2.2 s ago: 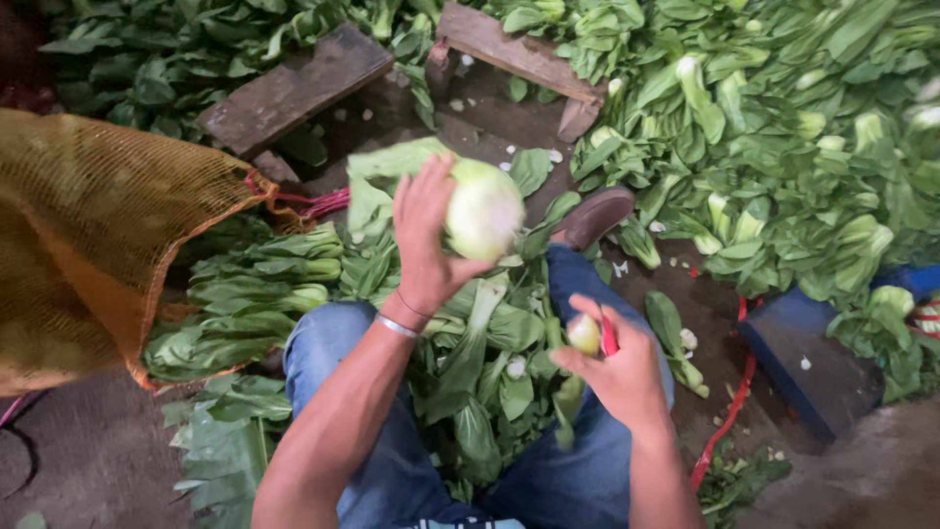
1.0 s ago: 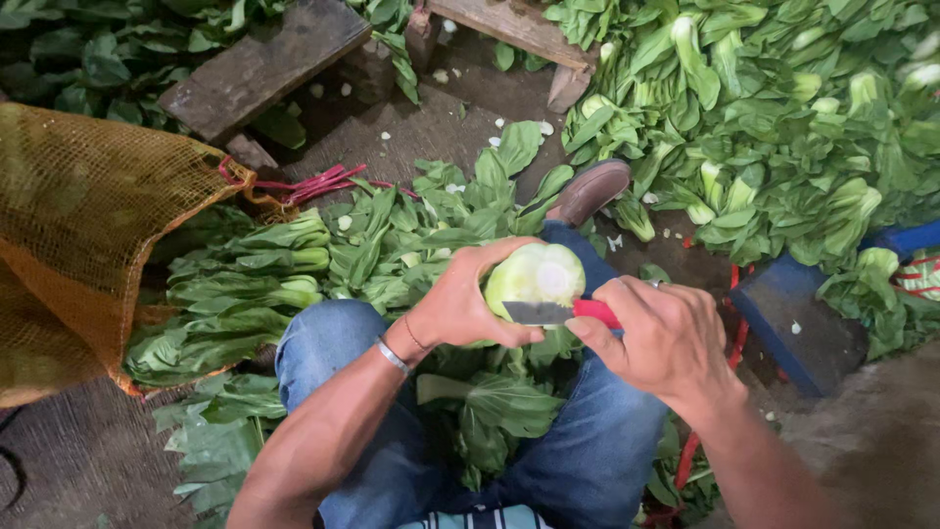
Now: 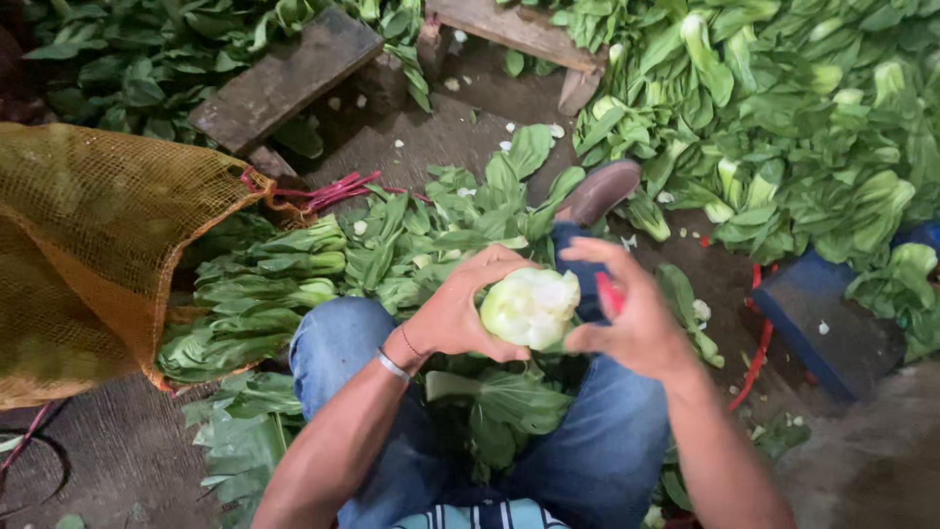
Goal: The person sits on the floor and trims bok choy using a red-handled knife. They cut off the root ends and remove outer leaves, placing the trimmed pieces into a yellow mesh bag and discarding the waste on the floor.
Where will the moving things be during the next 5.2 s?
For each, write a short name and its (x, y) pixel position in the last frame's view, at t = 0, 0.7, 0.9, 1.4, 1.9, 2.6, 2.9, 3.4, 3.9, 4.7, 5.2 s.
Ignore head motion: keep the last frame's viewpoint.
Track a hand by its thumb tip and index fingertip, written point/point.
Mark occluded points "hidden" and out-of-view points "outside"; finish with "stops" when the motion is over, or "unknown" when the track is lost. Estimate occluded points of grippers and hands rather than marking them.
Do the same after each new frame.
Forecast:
red-handled knife: (607, 292) (597, 285) (591, 290) (564, 284) (620, 289) (576, 314) (572, 319) (571, 334) (640, 261) (553, 323) (554, 314)
large bok choy: (529, 309) (529, 300) (527, 291) (509, 287) (504, 257) (529, 276) (536, 291) (534, 309) (530, 324) (523, 286) (519, 290)
broad bok choy leaf: hidden hidden hidden (574, 305) (590, 364) hidden hidden hidden hidden hidden hidden
left hand: (523, 356)/(536, 272) (519, 342)/(529, 261) (527, 348)/(527, 259) (514, 333)/(506, 251) (521, 301)/(476, 226) (526, 328)/(526, 236) (532, 346)/(544, 249) (523, 363)/(542, 268) (516, 376)/(543, 285) (527, 332)/(508, 242) (523, 328)/(503, 248)
right hand: (563, 319)/(581, 272) (554, 327)/(560, 276) (541, 313)/(560, 267) (536, 313)/(566, 273) (567, 303)/(587, 283) (568, 325)/(603, 311) (565, 330)/(603, 318) (564, 341)/(607, 322) (636, 256)/(664, 266) (547, 329)/(586, 327) (549, 322)/(584, 323)

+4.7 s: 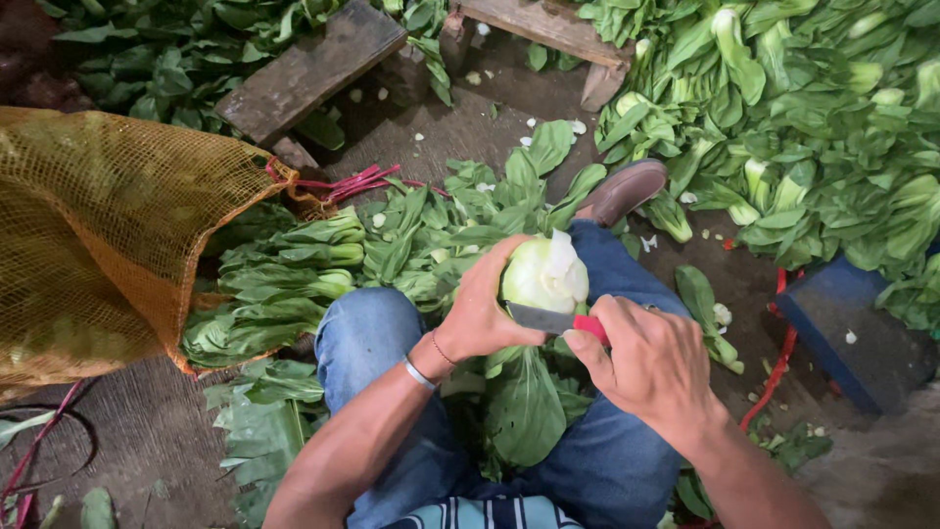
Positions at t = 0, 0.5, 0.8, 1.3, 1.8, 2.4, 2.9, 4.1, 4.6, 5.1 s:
red-handled knife: (574, 323) (575, 315) (634, 237) (630, 288) (626, 337) hidden hidden hidden hidden hidden
large bok choy: (543, 285) (540, 289) (541, 309) (431, 272) (507, 323) (639, 402) (638, 429) hidden hidden hidden
left hand: (546, 331)/(530, 240) (542, 327)/(524, 245) (544, 354)/(528, 258) (450, 288)/(427, 229) (520, 338)/(504, 266) (599, 454)/(599, 356) (412, 318)/(396, 272) (348, 255)/(330, 243) (359, 225)/(341, 190) (357, 220)/(336, 175)
right hand: (568, 329)/(607, 328) (570, 322)/(606, 324) (632, 235)/(652, 256) (577, 289)/(572, 316) (590, 351)/(590, 301) (675, 420)/(633, 377) (707, 454)/(677, 416) (652, 313)/(648, 307) unknown

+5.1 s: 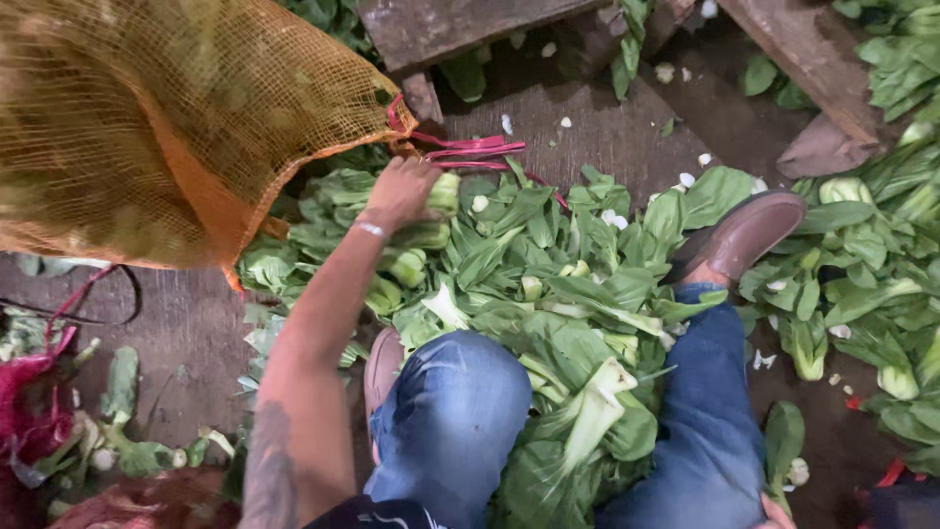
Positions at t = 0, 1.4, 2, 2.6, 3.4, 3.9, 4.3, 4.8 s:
red-handled knife: hidden outside (751, 524) outside outside outside outside outside
small bok choy with pale base: hidden (630, 376) (669, 488) (647, 471) (650, 476) (657, 512) outside outside
small green bok choy: hidden outside (715, 487) (683, 508) outside outside outside outside
left hand: (452, 219)/(452, 157) (677, 422)/(648, 376) outside/(710, 464) outside/(679, 482) outside/(681, 474) outside/(703, 512) outside outside
right hand: (763, 504)/(761, 492) outside/(779, 499) (717, 508)/(726, 461) outside outside/(743, 511) outside outside outside

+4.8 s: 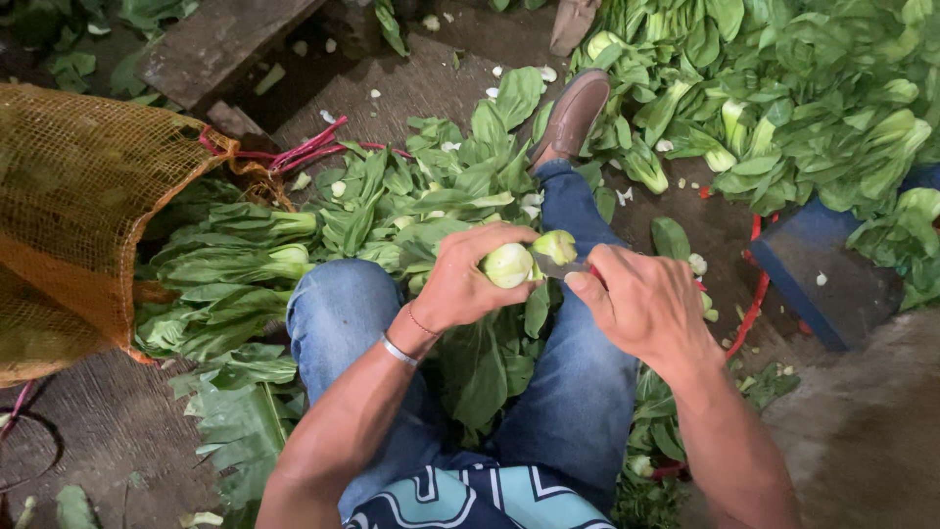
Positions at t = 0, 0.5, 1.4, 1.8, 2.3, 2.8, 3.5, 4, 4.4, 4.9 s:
red-handled knife: (580, 269) (606, 259) (592, 244) (591, 249) (627, 226) (636, 222) (592, 323) (579, 275) (730, 254) (641, 267)
small bok choy with pale base: (507, 266) (501, 265) (497, 246) (500, 262) (502, 275) (504, 264) (482, 285) (491, 270) (479, 240) (459, 229)
small green bok choy: (554, 248) (545, 257) (544, 282) (540, 277) (540, 278) (540, 247) (497, 237) (525, 242) (522, 235) (503, 234)
left hand: (531, 286)/(533, 241) (536, 292)/(528, 245) (519, 256)/(499, 227) (529, 284)/(532, 239) (521, 304)/(541, 232) (521, 269)/(520, 226) (502, 268)/(490, 251) (517, 273)/(504, 236) (515, 256)/(501, 218) (502, 243)/(491, 208)
right hand: (573, 275)/(604, 278) (553, 289)/(569, 239) (571, 261)/(555, 240) (565, 254)/(552, 236) (584, 232)/(589, 193) (585, 228)/(609, 190) (555, 303)/(567, 290) (531, 273)/(554, 264) (696, 263)/(689, 266) (601, 258)/(600, 239)

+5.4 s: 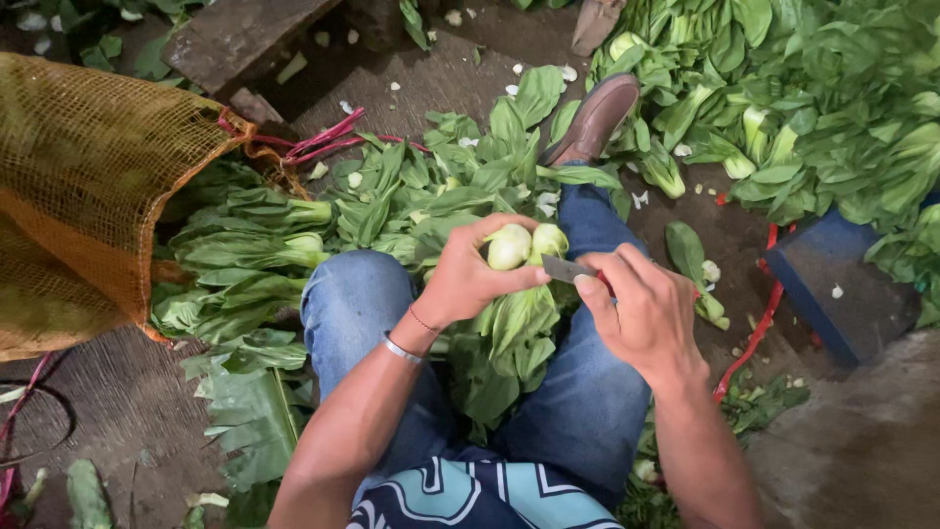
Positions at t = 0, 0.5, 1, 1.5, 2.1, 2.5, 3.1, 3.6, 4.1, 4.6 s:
red-handled knife: (587, 273) (591, 265) (596, 277) (931, 233) (604, 287) (582, 280) (583, 276) (587, 282) (590, 286) (685, 280)
small bok choy with pale base: (508, 247) (515, 267) (526, 280) (420, 200) (539, 247) (544, 250) (541, 259) (527, 273) (539, 277) (592, 265)
small green bok choy: (546, 247) (558, 259) (569, 274) outside hidden hidden hidden hidden hidden hidden
left hand: (543, 278)/(536, 235) (539, 280)/(512, 196) (542, 303)/(515, 202) (434, 190)/(441, 174) (541, 263)/(549, 222) (538, 273)/(556, 254) (536, 276)/(550, 271) (531, 301)/(542, 256) (528, 286)/(544, 209) (427, 185)/(409, 171)
right hand: (579, 272)/(585, 263) (584, 272)/(599, 257) (559, 290)/(567, 254) (939, 148)/outside (600, 288)/(599, 251) (563, 286)/(585, 265) (564, 282)/(590, 266) (611, 257)/(598, 269) (553, 308)/(569, 247) (631, 298)/(642, 264)

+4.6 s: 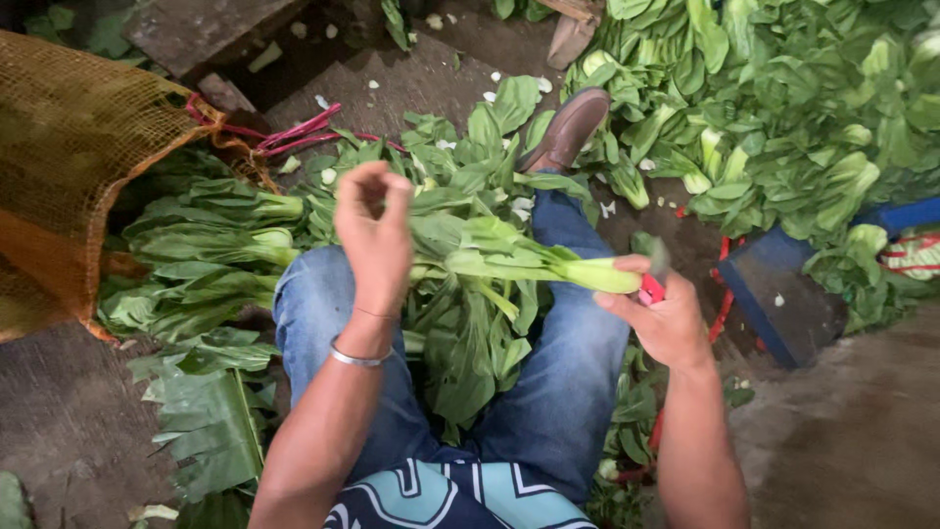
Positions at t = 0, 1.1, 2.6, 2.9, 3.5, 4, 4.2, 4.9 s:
red-handled knife: (651, 285) (644, 295) (669, 377) (685, 305) (649, 276) (633, 311) (627, 325) hidden
dark oval bok choy leaf: (653, 270) (653, 270) (653, 270) (668, 264) (636, 255) hidden hidden hidden
heap of loose leaves: hidden (606, 384) (592, 366) (587, 356) (595, 340) (568, 364) (579, 358) hidden
left hand: (410, 184)/(393, 169) (400, 225)/(379, 202) (475, 316)/(463, 265) (442, 288)/(427, 242) (455, 289)/(439, 249) (436, 309)/(421, 260) (440, 291)/(425, 246) (264, 224)/(261, 206)
right hand: (601, 301)/(612, 269) (631, 283)/(627, 267) (662, 364)/(660, 361) (681, 291)/(685, 289) (637, 261)/(639, 254) (591, 313)/(589, 307) (613, 313)/(608, 308) (567, 180)/(567, 175)

